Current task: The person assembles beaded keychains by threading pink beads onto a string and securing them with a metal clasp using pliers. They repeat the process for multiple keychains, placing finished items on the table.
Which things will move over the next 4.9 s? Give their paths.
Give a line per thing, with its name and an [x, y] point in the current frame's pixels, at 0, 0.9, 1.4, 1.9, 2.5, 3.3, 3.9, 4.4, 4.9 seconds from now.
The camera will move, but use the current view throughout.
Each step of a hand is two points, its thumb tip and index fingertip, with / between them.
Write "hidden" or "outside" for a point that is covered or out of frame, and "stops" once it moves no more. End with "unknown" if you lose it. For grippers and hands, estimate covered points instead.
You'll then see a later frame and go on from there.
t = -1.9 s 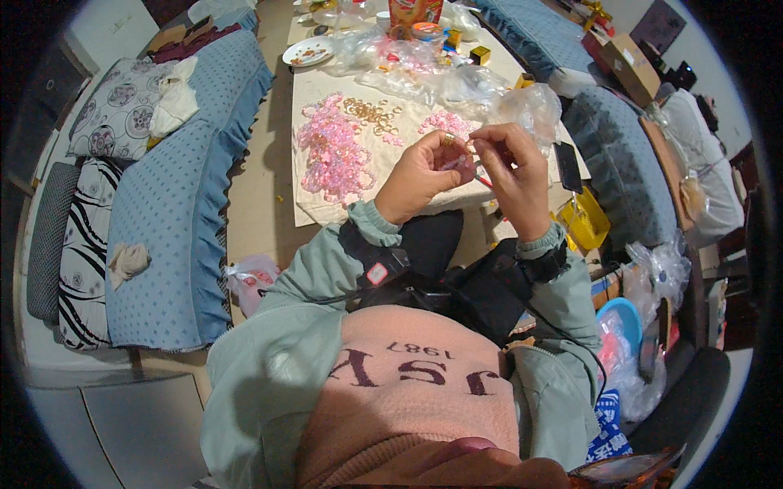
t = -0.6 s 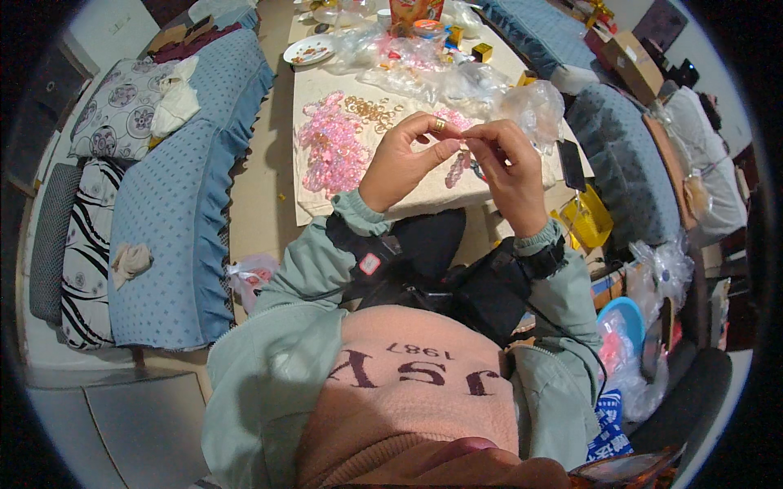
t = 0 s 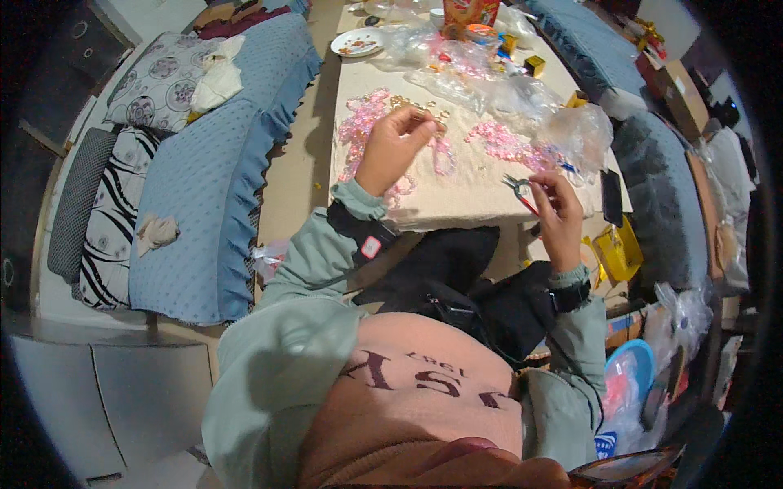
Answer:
pink beaded loop keychain with gold clasp: [442, 150] [375, 110] [373, 110] [413, 124] [370, 119] hidden hidden hidden hidden
pink and lilac beaded loop keychain with gold clasp: hidden hidden hidden hidden hidden hidden hidden [526, 193] [511, 205]
left hand: [432, 127]/[433, 125] [363, 91]/[365, 91] [361, 94]/[365, 91] [400, 97]/[404, 96] [362, 89]/[366, 91] [467, 123]/[470, 121] [522, 145]/[517, 140] [519, 168]/[515, 171] [513, 185]/[518, 178]
right hand: [535, 187]/[534, 179] [543, 203]/[541, 201] [541, 203]/[539, 201] [501, 168]/[499, 160] [542, 204]/[540, 199] [537, 204]/[542, 198] [549, 217]/[553, 213] [528, 172]/[527, 168] [528, 171]/[526, 173]

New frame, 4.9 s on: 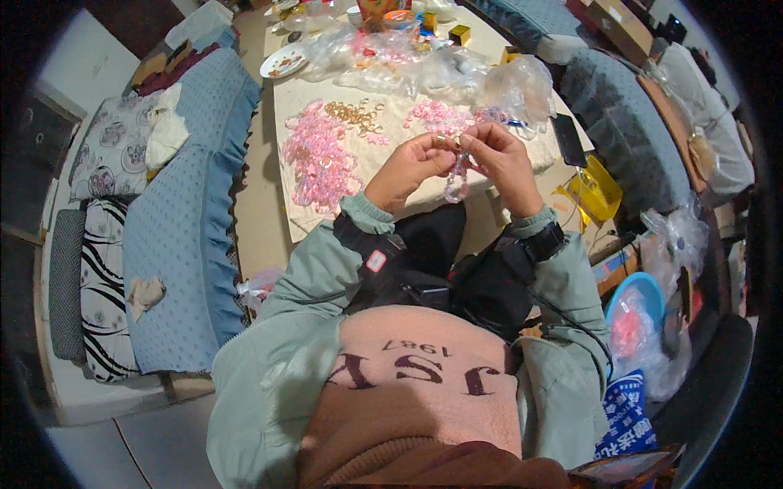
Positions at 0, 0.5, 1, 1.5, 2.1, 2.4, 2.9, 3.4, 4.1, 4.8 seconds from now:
pink and lilac beaded loop keychain with gold clasp: [458, 176] [441, 175] [444, 177] [435, 160] [397, 154] [394, 155] [391, 149] [409, 156] [418, 160] [421, 166]
left hand: [453, 156]/[459, 148] [441, 157]/[453, 159] [438, 159]/[449, 160] [432, 150]/[431, 144] [388, 140]/[393, 137] [382, 139]/[389, 136] [382, 135]/[386, 132] [398, 137]/[403, 132] [414, 144]/[414, 131] [423, 147]/[419, 140]
right hand: [465, 138]/[464, 141] [458, 142]/[458, 146] [455, 150]/[460, 142] [442, 143]/[446, 135] [446, 145]/[447, 143] [434, 147]/[436, 145] [418, 133]/[416, 135] [416, 133]/[414, 124] [422, 136]/[424, 128] [425, 140]/[422, 137]

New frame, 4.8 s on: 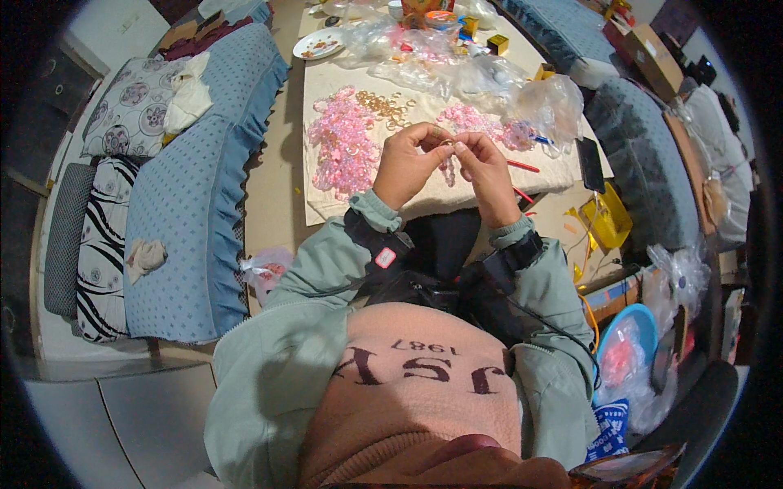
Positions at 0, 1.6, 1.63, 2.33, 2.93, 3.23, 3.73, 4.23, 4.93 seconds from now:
pink and lilac beaded loop keychain with gold clasp: [449, 167] [458, 175] [459, 174] [451, 184] [459, 179] [454, 190] [451, 175] [449, 175] [429, 176]
left hand: [454, 149]/[451, 142] [457, 155]/[455, 149] [457, 156]/[455, 149] [449, 160]/[446, 154] [460, 161]/[454, 150] [455, 165]/[452, 156] [462, 163]/[458, 154] [452, 157]/[446, 149] [429, 160]/[422, 155]
right hand: [457, 143]/[454, 140] [463, 155]/[465, 153] [463, 156]/[465, 154] [459, 162]/[463, 160] [470, 155]/[466, 161] [463, 163]/[464, 164] [470, 156]/[472, 159] [493, 161]/[494, 163] [490, 143]/[489, 135]

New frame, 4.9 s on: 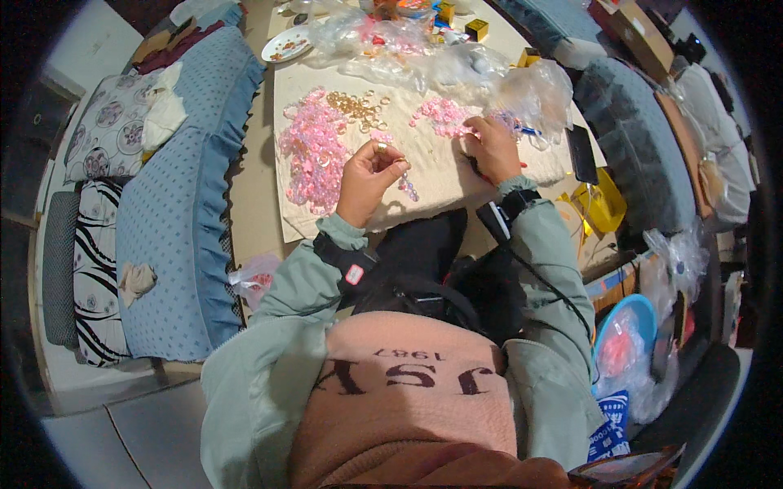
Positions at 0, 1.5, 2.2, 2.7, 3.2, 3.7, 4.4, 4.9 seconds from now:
pink and lilac beaded loop keychain with gold clasp: [406, 182] [403, 180] [408, 186] [411, 186] [419, 192] [417, 204] [424, 223] [425, 221]
small pink charm: [469, 131] [420, 158] [428, 164] [425, 165] [422, 171] [421, 178] [429, 206] [434, 206]
left hand: [405, 165]/[397, 160] [401, 161]/[393, 158] [407, 166]/[400, 163] [409, 168]/[400, 165] [418, 174]/[409, 167] [420, 177]/[425, 170] [426, 189]/[436, 189] [429, 191]/[436, 195]
right hand: [472, 138]/[471, 129] [423, 155]/[422, 149] [431, 156]/[432, 154] [425, 165]/[428, 160] [425, 174]/[431, 168] [429, 185]/[436, 173] [441, 207]/[442, 190] [445, 205]/[448, 189]

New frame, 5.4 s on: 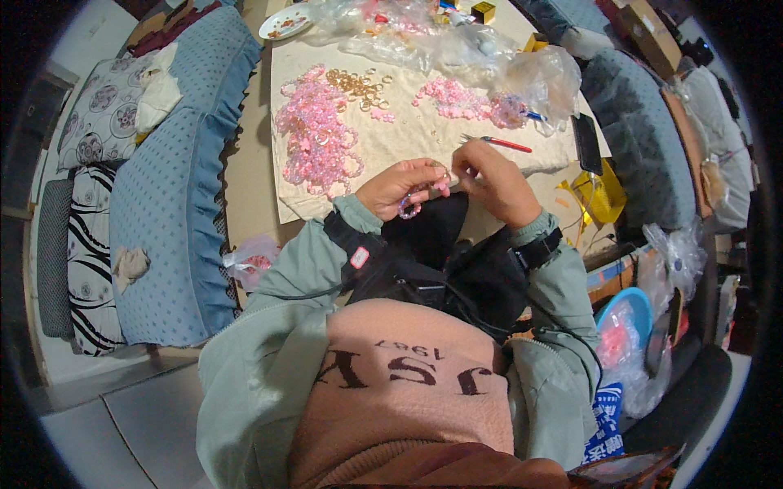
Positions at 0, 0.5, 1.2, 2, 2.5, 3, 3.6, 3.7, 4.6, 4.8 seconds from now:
pink and lilac beaded loop keychain with gold clasp: [414, 202] [412, 192] [420, 193] [428, 198] [431, 199] [437, 195] [442, 192] [442, 192] [434, 165] [437, 157]
red-handled pliers: [492, 144] [488, 151] [473, 180] [482, 188] [485, 188] [484, 195] [486, 193] [487, 194] [496, 168] [497, 158]
small pink charm: [442, 186] [435, 177] [434, 184] [443, 193] [446, 195] [442, 199] [446, 198] [446, 199] [447, 159] [440, 147]
left hand: [439, 169]/[440, 180] [432, 160]/[431, 171] [432, 166]/[438, 167] [437, 174]/[443, 168] [440, 177]/[446, 170] [441, 181]/[447, 176] [443, 182]/[450, 174] [443, 182]/[450, 175] [443, 149]/[439, 144] [436, 136]/[430, 132]
right hand: [460, 180]/[466, 160] [501, 174]/[506, 140] [480, 200]/[476, 156] [490, 208]/[486, 161] [495, 208]/[487, 166] [491, 215]/[487, 168] [501, 211]/[489, 170] [499, 211]/[489, 170] [505, 190]/[513, 147] [501, 180]/[512, 143]

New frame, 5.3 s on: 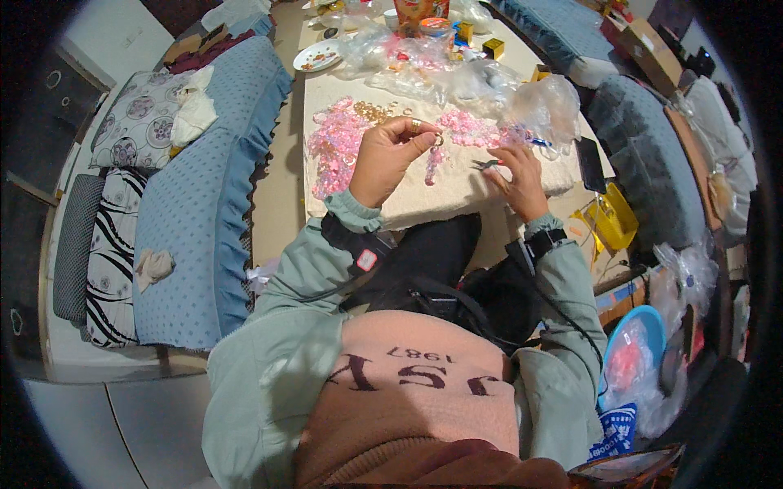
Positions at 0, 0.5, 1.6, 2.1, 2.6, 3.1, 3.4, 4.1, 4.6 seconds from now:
pink and lilac beaded loop keychain with gold clasp: [433, 161] [435, 157] [451, 156] [441, 188] [451, 173] [461, 174] [451, 166] [461, 167] [454, 178]
small pink charm: [436, 155] [440, 151] [459, 152] [450, 176] [460, 178] hidden hidden hidden hidden
left hand: [434, 137]/[436, 134] [434, 131]/[435, 129] [457, 161]/[465, 156] [443, 170]/[453, 190] [456, 173]/[464, 151] [467, 176]/[474, 147] [467, 177]/[474, 165] [463, 165]/[466, 149] [457, 159]/[463, 172]
right hand: [488, 172]/[494, 151] [450, 157]/[449, 139] [474, 137]/[470, 133] [470, 153]/[467, 146] [470, 150]/[469, 145] [473, 147]/[472, 143] [476, 146]/[475, 143] [472, 146]/[472, 143] [471, 154]/[468, 151]

